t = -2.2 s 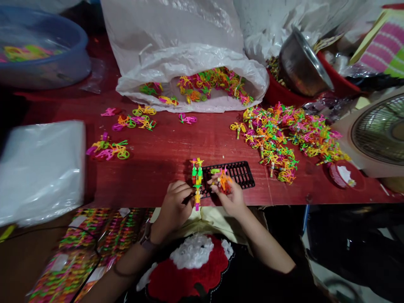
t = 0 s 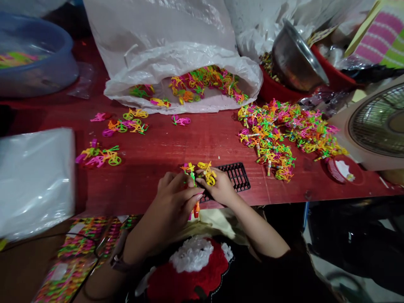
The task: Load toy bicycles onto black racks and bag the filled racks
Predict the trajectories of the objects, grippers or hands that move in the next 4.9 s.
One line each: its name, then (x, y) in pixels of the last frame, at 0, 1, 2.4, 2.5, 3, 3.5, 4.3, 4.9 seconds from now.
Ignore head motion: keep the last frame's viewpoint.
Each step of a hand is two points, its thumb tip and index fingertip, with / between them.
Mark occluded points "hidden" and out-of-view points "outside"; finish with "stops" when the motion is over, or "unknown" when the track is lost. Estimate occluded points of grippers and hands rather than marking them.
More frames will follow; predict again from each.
yellow toy bicycle: (206, 173) (202, 173) (197, 177) stops
yellow-orange toy bicycle with green handlebars: hidden hidden (236, 167) (228, 173) (223, 182) (218, 186) (210, 200) (202, 202)
left hand: (198, 195)/(205, 192) (193, 192)/(201, 188) (181, 172)/(187, 158) (182, 173)/(190, 164) (180, 173)/(183, 163) (176, 193)/(178, 178) (187, 207)/(185, 206) (188, 205)/(185, 207)
right hand: (198, 179)/(195, 175) (204, 177)/(195, 178) (237, 178)/(236, 174) (226, 183)/(227, 177) (215, 191)/(216, 184) (210, 194)/(207, 193) (200, 201)/(198, 200) (203, 199)/(197, 204)

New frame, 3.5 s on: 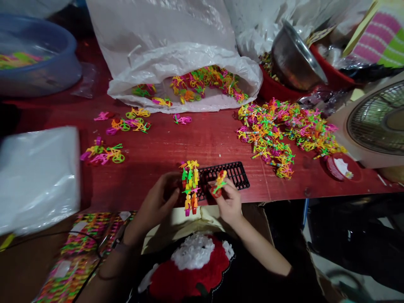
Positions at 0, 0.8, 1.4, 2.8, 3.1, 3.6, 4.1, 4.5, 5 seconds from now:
orange and red toy bicycle: (194, 201) (196, 203) (196, 202) (194, 206) (194, 205) (195, 206) (195, 210) (196, 211) (194, 205)
yellow-orange toy bicycle with green handlebars: (220, 182) (211, 195) (204, 197) (200, 201) stops
left hand: (179, 189)/(180, 175) (190, 203)/(188, 202) (190, 201)/(188, 203) (190, 194)/(197, 193) (187, 191)/(196, 195) (191, 194)/(196, 194) (197, 194)/(202, 195) (201, 195)/(204, 187) (182, 202)/(185, 193)
right hand: (212, 190)/(209, 189) (202, 197)/(201, 196) (205, 195)/(200, 199) (200, 197)/(197, 197) (200, 197)/(197, 197) (200, 199)/(197, 196) (199, 199)/(196, 198) (202, 196)/(197, 201) (259, 154)/(258, 149)

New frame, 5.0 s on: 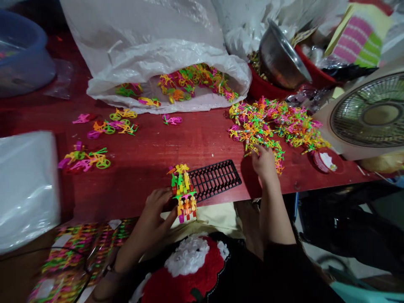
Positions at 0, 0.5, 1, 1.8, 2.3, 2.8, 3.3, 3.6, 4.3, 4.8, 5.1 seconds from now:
black slotted plastic rack: (210, 181) (208, 182) (208, 182) (208, 178) (208, 178) (206, 181) (212, 181) (213, 177) (212, 173) stops
yellow toy bicycle: (186, 178) (186, 178) (186, 175) (185, 176) (185, 176) (185, 178) (187, 173) (187, 170) (186, 165) stops
yellow, green and magenta toy bicycle: (253, 148) (246, 160) (217, 158) (198, 176) (192, 177) (190, 176) (193, 173) (194, 171) (193, 166) stops
yellow toy bicycle with pink handlebars: hidden hidden hidden hidden hidden hidden (258, 168) (259, 165) (202, 194) stops
left hand: (175, 206)/(178, 196) (164, 197)/(165, 191) (190, 197)/(197, 189) (190, 198)/(193, 192) (189, 197)/(192, 191) (183, 199)/(183, 186) (187, 194)/(188, 187) (191, 191)/(193, 183) (200, 189)/(203, 179) (202, 181)/(201, 183) (201, 181)/(201, 181)
right hand: (251, 153)/(250, 147) (242, 165)/(249, 168) (214, 169)/(218, 167) (200, 183)/(192, 178) (199, 182)/(190, 179) (247, 159)/(246, 157) (257, 178)/(257, 178) (258, 173)/(258, 173) (201, 196)/(195, 190) (202, 191)/(195, 187) (201, 190)/(196, 190)

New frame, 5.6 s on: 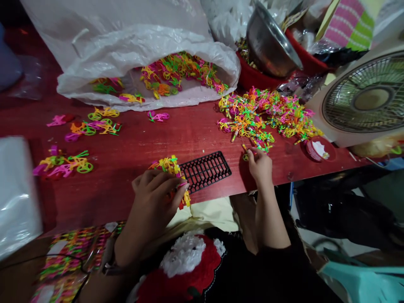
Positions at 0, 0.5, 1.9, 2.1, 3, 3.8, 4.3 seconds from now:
black slotted plastic rack: (199, 173) (200, 182) (192, 178) (191, 177) (197, 186) (198, 177) (198, 174)
yellow toy bicycle with pink handlebars: (186, 196) (180, 203) (177, 204) (176, 204) (175, 209) (183, 197) (182, 196)
green toy bicycle: hidden (224, 155) (224, 155) (224, 155) (231, 152) (229, 171) (200, 187)
orange, magenta and yellow toy bicycle: hidden (245, 162) (184, 172) (183, 171) (182, 172) (185, 166) (184, 166)
left hand: (184, 186)/(184, 185) (174, 197)/(178, 185) (173, 193)/(176, 190) (173, 194)/(176, 189) (173, 195)/(180, 190) (180, 188)/(183, 181) (180, 188)/(182, 180)
right hand: (248, 153)/(246, 152) (243, 170)/(250, 176) (187, 176)/(177, 176) (189, 179)/(178, 176) (225, 162)/(226, 162) (211, 171)/(214, 171) (191, 190)/(189, 192)

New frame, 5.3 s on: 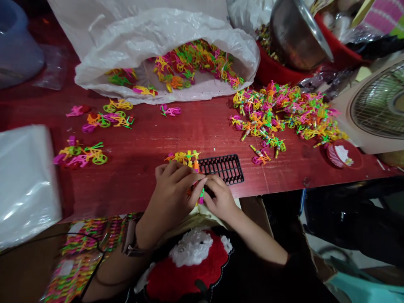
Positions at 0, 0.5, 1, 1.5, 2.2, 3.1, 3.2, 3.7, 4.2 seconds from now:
black slotted plastic rack: (211, 171) (213, 170) (214, 170) (211, 173) (209, 184) (210, 181) (210, 181) (209, 182) (210, 185)
green toy bicycle: (201, 195) (203, 198) (204, 196) (202, 199) (199, 217) (200, 203) (199, 202) hidden hidden
orange, magenta and yellow toy bicycle: (196, 162) (196, 164) (197, 163) (195, 165) (192, 170) stops
orange and pink toy bicycle: (261, 157) (261, 157) (261, 157) (261, 157) (258, 158) (203, 169) (203, 168) (197, 168) (199, 171)
left hand: (203, 179)/(205, 179) (205, 184)/(205, 186) (205, 183)/(202, 187) (202, 182)/(197, 188) (197, 192)/(199, 186) (198, 191)/(199, 186) (198, 191)/(199, 186) (197, 191)/(198, 189) (197, 191)/(204, 183)
right hand: (203, 190)/(197, 185) (202, 187)/(198, 192) (202, 189)/(196, 188) (203, 189)/(197, 188) (251, 163)/(250, 159) (201, 171)/(197, 171) (204, 171)/(199, 172) (202, 175)/(195, 170) (234, 138)/(235, 144)

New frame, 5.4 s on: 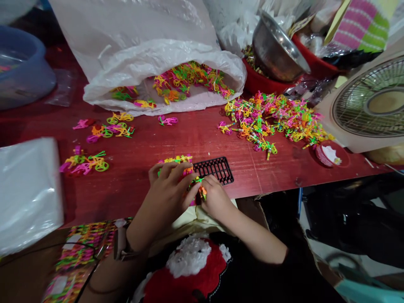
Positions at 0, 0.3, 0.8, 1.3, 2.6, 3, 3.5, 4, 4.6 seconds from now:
black slotted plastic rack: (201, 175) (201, 174) (198, 174) (197, 175) (201, 171) (200, 169) (201, 169) (199, 169) (193, 171)
orange and pink toy bicycle: (189, 167) (188, 164) (185, 163) (184, 166) (189, 158) (189, 159) (189, 159) (186, 158) (182, 160)
left hand: (197, 185)/(199, 177) (198, 183)/(198, 183) (197, 183)/(196, 181) (195, 183)/(193, 182) (191, 184)/(193, 178) (191, 184)/(190, 187) (191, 184)/(188, 186) (185, 184)/(186, 179) (196, 181)/(198, 180)

